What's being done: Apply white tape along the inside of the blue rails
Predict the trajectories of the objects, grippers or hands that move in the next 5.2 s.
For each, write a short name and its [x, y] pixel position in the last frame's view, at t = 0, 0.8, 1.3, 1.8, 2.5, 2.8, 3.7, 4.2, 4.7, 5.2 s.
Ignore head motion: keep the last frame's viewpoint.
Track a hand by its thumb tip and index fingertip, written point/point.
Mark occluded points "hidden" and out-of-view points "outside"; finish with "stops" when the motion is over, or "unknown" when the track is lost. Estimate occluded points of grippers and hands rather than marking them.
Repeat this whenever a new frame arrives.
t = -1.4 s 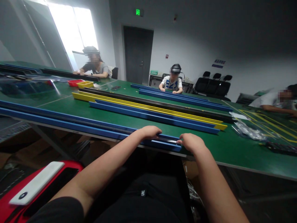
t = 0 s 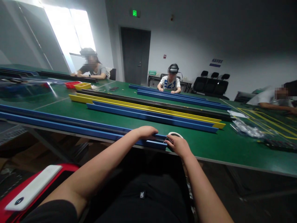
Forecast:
long blue rail: [84, 127] [83, 128] [80, 128] [78, 127] [77, 127] [77, 127] [77, 128] [81, 128] stops
left hand: [155, 139]/[155, 137] [166, 141]/[164, 139] [167, 142]/[164, 139] [166, 141]/[164, 139] [166, 141]/[164, 139] [166, 141]/[164, 139] [171, 135]/[168, 134] [169, 134]/[167, 134] stops
right hand: [166, 141]/[166, 136] [168, 141]/[167, 136] [168, 142]/[166, 140] [169, 144]/[167, 143] [175, 136]/[176, 129] [174, 136]/[174, 132] [174, 139]/[171, 133] [172, 138]/[172, 135] [173, 138]/[173, 139] [173, 138]/[175, 141]

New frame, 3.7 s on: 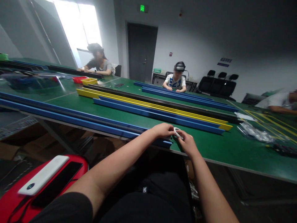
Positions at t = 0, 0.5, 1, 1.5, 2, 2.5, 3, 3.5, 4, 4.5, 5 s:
white tape roll: [178, 133] [178, 132] [178, 133] [178, 133] [178, 134] [178, 134] [178, 134] [178, 132] [179, 131] [177, 130] [172, 128]
right hand: [178, 138]/[176, 132] [177, 137]/[177, 134] [178, 137]/[177, 138] [178, 136]/[179, 140] [176, 137]/[180, 141] [175, 139]/[177, 139] [176, 137]/[177, 138] [177, 136]/[177, 135] stops

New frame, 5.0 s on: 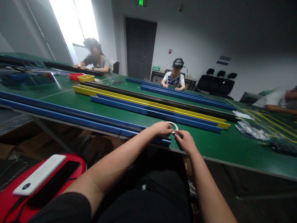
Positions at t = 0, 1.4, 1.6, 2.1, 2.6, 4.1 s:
long blue rail: [84, 119] [89, 119] stops
white tape roll: [172, 127] [164, 124] stops
left hand: [174, 131]/[168, 134] [163, 132]/[159, 132] [163, 131]/[158, 132] [163, 131]/[159, 131] [162, 129]/[159, 130] [137, 125]/[133, 123]
right hand: [176, 135]/[174, 133] [168, 137]/[168, 134] [168, 137]/[168, 134] [168, 137]/[168, 134] [165, 136]/[162, 133] [171, 129]/[173, 135]

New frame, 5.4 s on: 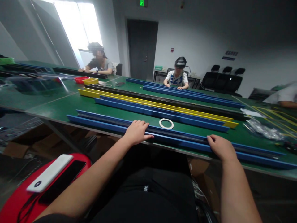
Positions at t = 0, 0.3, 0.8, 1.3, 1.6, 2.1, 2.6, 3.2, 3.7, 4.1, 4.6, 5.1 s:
long blue rail: [167, 137] [174, 140] [184, 142] [206, 146] [217, 150] [227, 150] [229, 148] [220, 146] [218, 144] stops
left hand: [153, 137]/[149, 125] [166, 142]/[159, 131] [165, 142]/[166, 129] [151, 138]/[149, 126] [166, 143]/[161, 132] [165, 139]/[166, 129] [160, 135]/[159, 127] [160, 134]/[158, 126] [152, 128]/[154, 127] [153, 130]/[153, 129] stops
right hand: [207, 137]/[207, 140] [179, 136]/[179, 134] [185, 133]/[185, 137] [208, 138]/[206, 139] [180, 135]/[180, 135] [192, 136]/[189, 134] [195, 134]/[192, 134] [178, 132]/[180, 138] stops

